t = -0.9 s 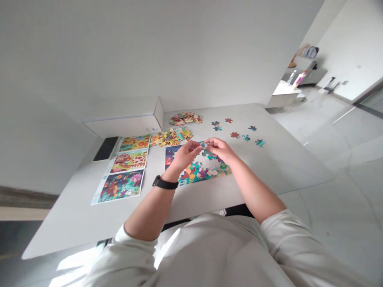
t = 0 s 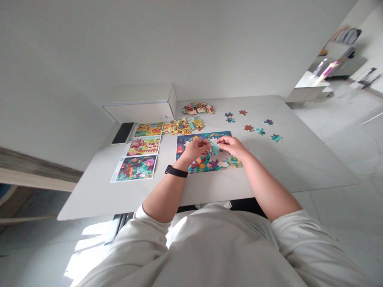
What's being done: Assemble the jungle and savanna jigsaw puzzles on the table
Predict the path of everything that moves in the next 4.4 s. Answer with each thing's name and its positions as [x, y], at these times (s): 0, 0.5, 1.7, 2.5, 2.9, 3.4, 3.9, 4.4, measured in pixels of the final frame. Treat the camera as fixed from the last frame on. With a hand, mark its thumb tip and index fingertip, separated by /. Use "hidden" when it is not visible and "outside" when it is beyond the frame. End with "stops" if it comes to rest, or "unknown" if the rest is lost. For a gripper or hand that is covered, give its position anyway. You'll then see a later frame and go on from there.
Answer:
light teal puzzle piece: [214, 148] [211, 149] [207, 156] hidden hidden [216, 154] stops
turquoise puzzle piece with purple patch: [276, 138] [276, 138] [276, 138] [276, 138] [276, 138] [276, 137] [276, 137] [265, 119]
left hand: [213, 146]/[208, 146] [209, 144]/[208, 142] [209, 156]/[210, 150] [210, 155]/[211, 150] [211, 155]/[212, 152] [212, 150]/[212, 148] stops
right hand: [216, 146]/[216, 144] [216, 148]/[216, 144] [218, 155]/[214, 150] [219, 153]/[216, 154] [219, 147]/[217, 147] [272, 129]/[270, 125] [274, 141]/[275, 134] [265, 118]/[269, 119]

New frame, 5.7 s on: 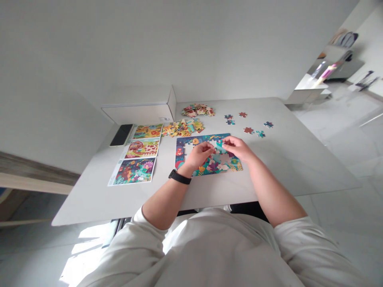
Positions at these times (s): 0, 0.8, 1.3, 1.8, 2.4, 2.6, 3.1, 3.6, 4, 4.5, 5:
turquoise puzzle piece with purple patch: [219, 147] [223, 156] [223, 156] [225, 156] [226, 157] [225, 158] [225, 158] [225, 158] [225, 158] [225, 158] hidden
reddish-brown puzzle piece: [249, 130] [249, 130] [249, 130] [249, 130] [249, 130] [249, 130] [249, 130] [249, 130] [248, 132] [227, 126] [205, 147]
left hand: [216, 149]/[213, 150] [215, 160]/[218, 156] [217, 163]/[219, 160] [219, 164]/[222, 161] [221, 167]/[224, 164] [221, 166]/[224, 164] [211, 149]/[215, 149] [201, 141]/[204, 138] [190, 136]/[192, 135] [182, 127]/[181, 126] [196, 142]/[195, 143]
right hand: [220, 147]/[222, 144] [224, 156]/[226, 153] [225, 157]/[226, 155] [228, 157]/[229, 155] [229, 156]/[230, 155] [229, 157]/[230, 156] [230, 150]/[231, 149] [252, 132]/[254, 129] [249, 135]/[251, 133] [228, 127]/[230, 121] [208, 147]/[208, 141]

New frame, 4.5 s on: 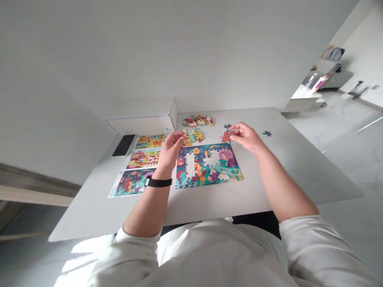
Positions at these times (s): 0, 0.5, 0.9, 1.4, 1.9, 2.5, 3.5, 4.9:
reddish-brown puzzle piece: [227, 137] [206, 157] [203, 160] [201, 160] [203, 156] [202, 157] [191, 171] [189, 173]
left hand: [184, 138]/[182, 137] [198, 152]/[196, 153] [202, 157]/[201, 159] [200, 156]/[198, 153] [205, 162]/[199, 159] [202, 160]/[198, 158] [187, 173]/[187, 170] [187, 174]/[184, 169]
right hand: [228, 138]/[230, 131] [209, 157]/[209, 151] [206, 161]/[206, 155] [206, 164]/[203, 156] [206, 162]/[204, 154] [206, 163]/[204, 155] [204, 167]/[202, 164] [197, 183]/[191, 179]

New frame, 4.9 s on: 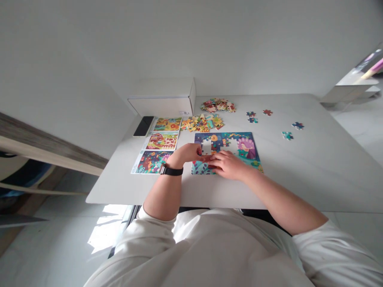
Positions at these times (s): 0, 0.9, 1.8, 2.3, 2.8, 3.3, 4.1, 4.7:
brown puzzle piece with dark spots: [267, 112] [267, 112] [267, 112] [267, 112] [268, 113] [231, 133] [218, 144] [206, 139]
left hand: [202, 160]/[200, 155] [218, 151]/[220, 149] [219, 149]/[221, 147] [211, 142]/[213, 142] [209, 140]/[212, 141] [211, 134]/[209, 135] [218, 145]/[213, 145] [206, 137]/[203, 140]
right hand: [213, 170]/[207, 166] [230, 146]/[225, 144] [240, 141]/[237, 138] [270, 115]/[271, 114] [266, 116]/[269, 115] [232, 134]/[232, 130] [222, 148]/[222, 145] [225, 146]/[223, 141]

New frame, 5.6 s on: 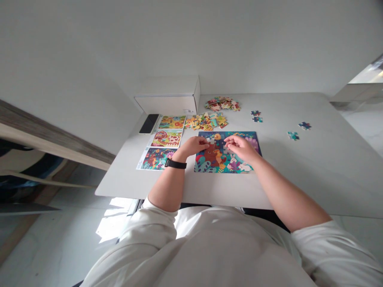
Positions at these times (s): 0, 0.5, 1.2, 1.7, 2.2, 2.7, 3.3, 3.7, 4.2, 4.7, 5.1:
brown puzzle piece with dark spots: [210, 148] [210, 149] [210, 149] [209, 150] [215, 149] [221, 148] stops
left hand: [209, 146]/[207, 148] [208, 146]/[207, 147] [204, 144]/[203, 143] [204, 146]/[204, 144] [206, 150]/[204, 145] [214, 151]/[213, 147] [222, 164]/[225, 146] [224, 165]/[226, 147] [213, 139]/[215, 137] stops
right hand: [226, 146]/[224, 142] [226, 148]/[223, 144] [218, 159]/[211, 155] [214, 164]/[208, 154] [213, 163]/[209, 154] [226, 164]/[223, 154] [241, 156]/[241, 141] [244, 157]/[246, 142] [263, 121]/[261, 118] [257, 119]/[257, 114] [252, 117]/[254, 115]

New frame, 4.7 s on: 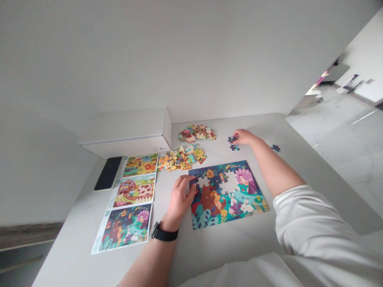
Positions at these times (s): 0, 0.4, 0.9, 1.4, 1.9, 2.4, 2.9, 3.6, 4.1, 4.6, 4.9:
dark blue patterned puzzle piece: [232, 140] [227, 147] [210, 181] [204, 183] [201, 186] [201, 183] [201, 184] hidden hidden [205, 182] [205, 182]
left hand: [193, 184]/[195, 179] [195, 183]/[196, 177] [205, 190]/[205, 179] [202, 188]/[204, 177] [203, 188]/[203, 178] [202, 189]/[201, 177] [203, 189]/[201, 181] [205, 191]/[207, 185] [209, 195]/[208, 183] [212, 208]/[208, 182] [210, 206]/[206, 181]
right hand: [234, 144]/[234, 139] [230, 150]/[232, 147] [215, 181]/[215, 175] [214, 183]/[213, 175] [212, 186]/[209, 182] [211, 181]/[207, 180] [209, 182]/[204, 181] [211, 186]/[205, 185] [219, 176]/[215, 174] [243, 185]/[237, 171] [242, 189]/[235, 171]

